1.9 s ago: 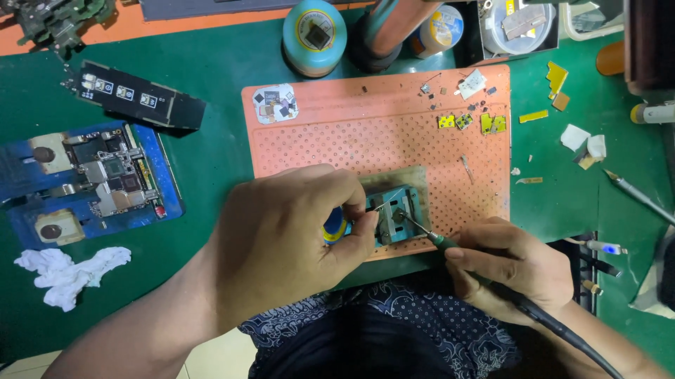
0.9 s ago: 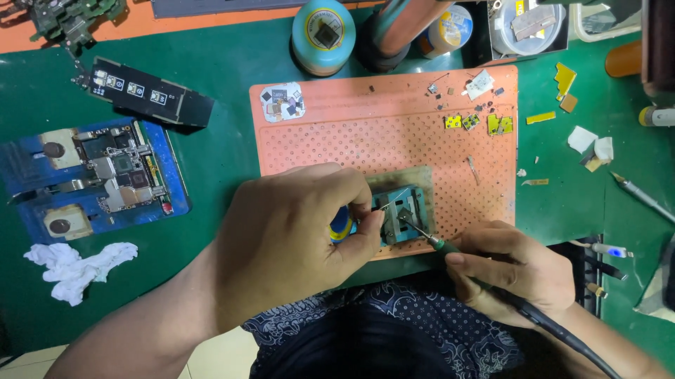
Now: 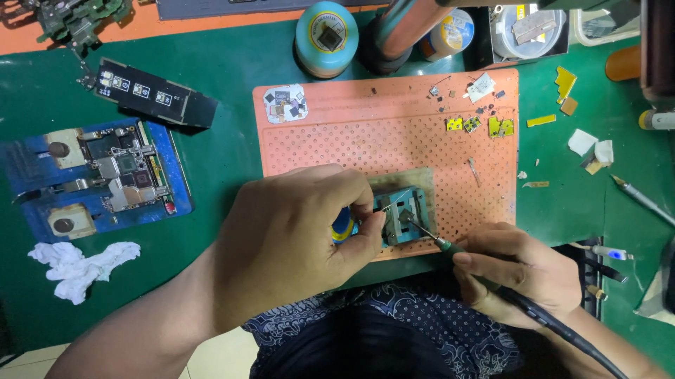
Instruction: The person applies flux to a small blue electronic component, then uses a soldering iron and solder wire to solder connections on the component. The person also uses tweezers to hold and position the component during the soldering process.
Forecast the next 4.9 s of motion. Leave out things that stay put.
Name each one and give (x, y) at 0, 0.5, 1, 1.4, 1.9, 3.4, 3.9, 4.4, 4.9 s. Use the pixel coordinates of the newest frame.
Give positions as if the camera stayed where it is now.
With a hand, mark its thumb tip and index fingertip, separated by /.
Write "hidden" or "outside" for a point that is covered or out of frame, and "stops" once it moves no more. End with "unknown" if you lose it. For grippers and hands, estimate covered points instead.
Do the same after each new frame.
green and black soldering iron: (513, 297) (517, 275) (516, 278) (514, 276) (511, 275) (514, 278) (488, 314) (474, 314) (475, 314)
blue and yellow solder wire spool: (341, 224) (342, 208) (342, 211) (343, 212) (343, 211) (342, 212) (352, 204) stops
left hand: (373, 216)/(357, 215) (377, 214)/(364, 193) (374, 213)/(364, 195) (371, 212)/(365, 195) (373, 212)/(366, 195) (374, 213)/(365, 198) (366, 254)/(379, 172) (374, 256)/(382, 172) (377, 255)/(382, 175)
right hand: (461, 276)/(460, 259) (476, 259)/(467, 240) (472, 260)/(465, 244) (471, 262)/(462, 245) (467, 264)/(458, 245) (470, 263)/(461, 245) (449, 295)/(451, 270) (439, 299)/(439, 270) (436, 290)/(440, 271)

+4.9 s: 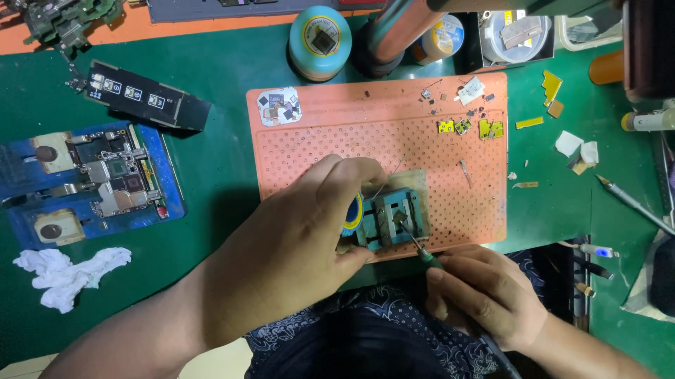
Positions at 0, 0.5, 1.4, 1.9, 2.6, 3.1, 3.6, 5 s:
green and black soldering iron: (470, 315) (469, 313) (469, 312) (473, 311) (472, 316) (469, 318) (478, 316) (495, 288)
right hand: (432, 292)/(436, 273) (429, 291)/(432, 272) (430, 291)/(432, 269) (434, 288)/(435, 267) (434, 289)/(437, 269) (435, 294)/(436, 273) (434, 289)/(436, 268) (463, 276)/(457, 253)

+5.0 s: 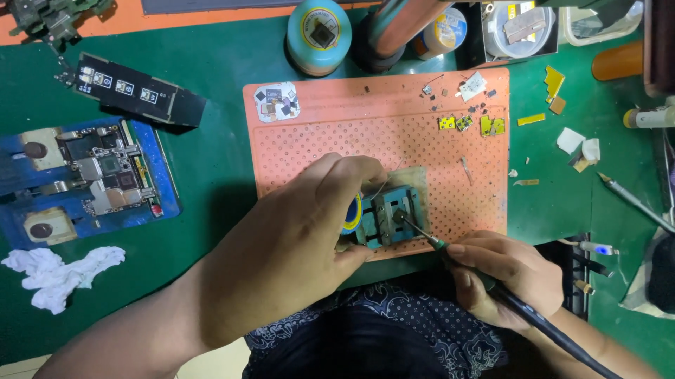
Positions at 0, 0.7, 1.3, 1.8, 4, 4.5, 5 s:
green and black soldering iron: (495, 286) (502, 287) (567, 290) outside hidden hidden hidden
blue and yellow solder wire spool: (351, 212) (353, 207) (373, 215) (263, 229) (187, 219) stops
small blue chip-holding vise: (388, 218) (388, 219) (397, 228) (423, 227) stops
left hand: (371, 258)/(379, 181) (369, 258)/(378, 184) (374, 280)/(407, 208) (311, 281)/(292, 233) outside outside outside
right hand: (463, 275)/(457, 251) (470, 273)/(461, 252) (534, 259)/(518, 235) outside outside outside unknown

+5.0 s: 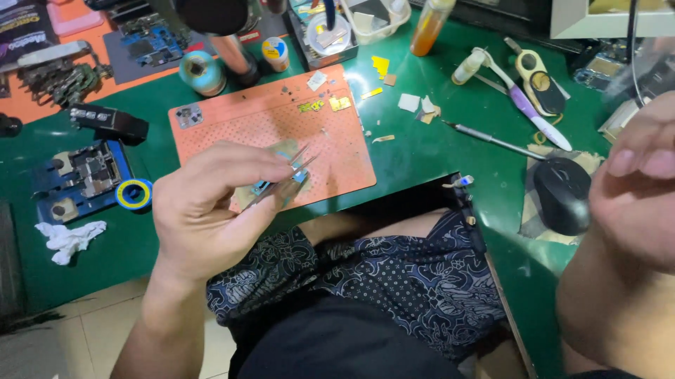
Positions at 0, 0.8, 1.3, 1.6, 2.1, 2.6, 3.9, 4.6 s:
green and black soldering iron: hidden (388, 210) (392, 207) (393, 206) (399, 203) (398, 200) (398, 200) (391, 206)
metal tweezers: (283, 181) (248, 174) (265, 165) (280, 157) (294, 147) (291, 154) (291, 154) (246, 186)
short copper desoldering braid: hidden (323, 131) (323, 131) (323, 131) (323, 131) (323, 131) (323, 135) (316, 151)
left hand: (295, 178)/(286, 171) (271, 173)/(249, 159) (284, 160)/(273, 153) (285, 154)/(283, 158) (288, 149)/(283, 159) (287, 148)/(284, 157) (296, 142)/(275, 156) (268, 187)/(243, 190)

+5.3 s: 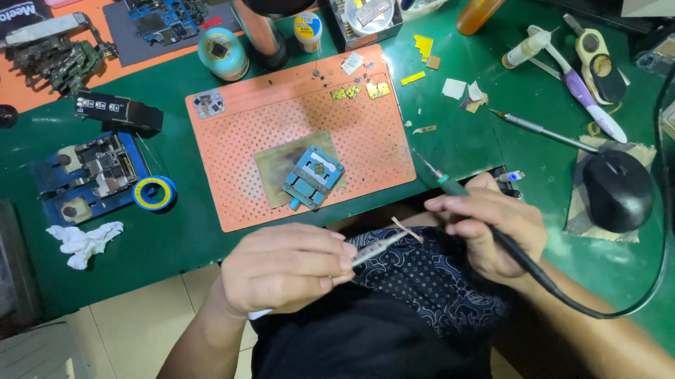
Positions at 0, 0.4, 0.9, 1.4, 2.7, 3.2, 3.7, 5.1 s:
green and black soldering iron: (485, 223) (494, 234) (502, 249) (485, 249) (384, 211) (377, 213) (374, 215) (370, 208)
metal tweezers: (333, 271) (372, 297) (351, 260) (351, 267) (260, 217) (267, 215) stops
short copper desoldering braid: (407, 230) (453, 278) (434, 244) (430, 248) (316, 174) (320, 179) stops
left hand: (342, 282)/(329, 285) (381, 310)/(356, 311) (362, 273)/(328, 260) (363, 275)/(322, 262) (247, 237)/(248, 242) (262, 233)/(269, 217) (264, 231)/(270, 217) (262, 228)/(271, 215)
right hand: (463, 225)/(451, 197) (451, 260)/(470, 238) (442, 253)/(464, 244) (430, 252)/(450, 245) (361, 209)/(361, 188) (356, 215)/(349, 200) (354, 213)/(350, 192) (350, 206)/(346, 187)

